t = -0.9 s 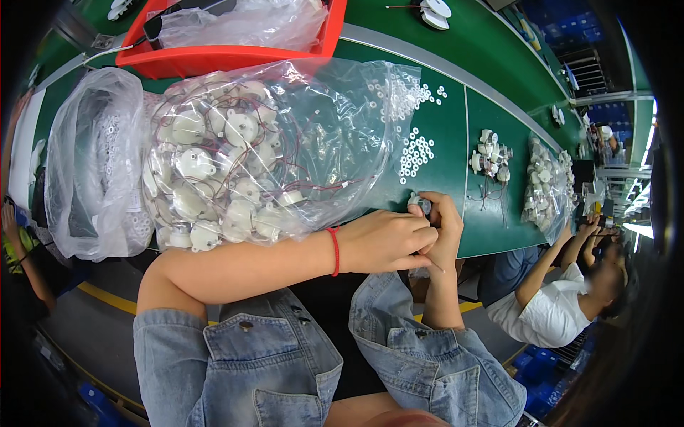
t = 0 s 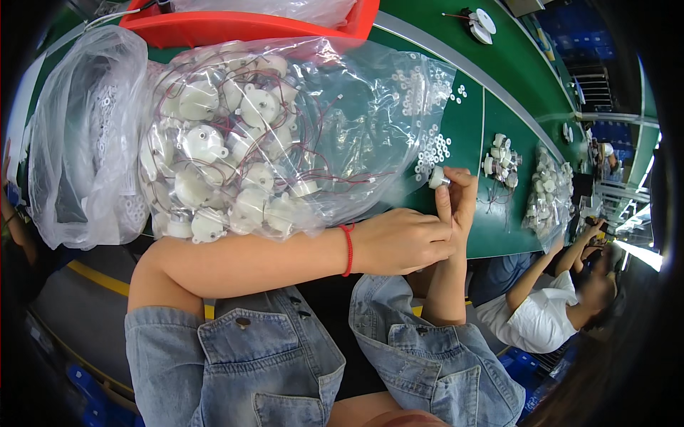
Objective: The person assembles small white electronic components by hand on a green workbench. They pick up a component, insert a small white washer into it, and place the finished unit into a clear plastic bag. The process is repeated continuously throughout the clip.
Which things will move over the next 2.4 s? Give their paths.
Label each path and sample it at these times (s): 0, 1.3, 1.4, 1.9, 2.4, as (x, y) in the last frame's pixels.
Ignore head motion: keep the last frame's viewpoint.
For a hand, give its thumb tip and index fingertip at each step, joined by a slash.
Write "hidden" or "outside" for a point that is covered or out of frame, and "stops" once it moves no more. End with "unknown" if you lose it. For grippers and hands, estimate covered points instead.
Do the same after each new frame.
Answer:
small white and grey component: (438, 178) (431, 174) (430, 172) (428, 173) (418, 173)
right hand: (440, 184)/(445, 172) (430, 175)/(441, 168) (429, 174)/(440, 167) (427, 184)/(443, 176) (418, 188)/(430, 179)

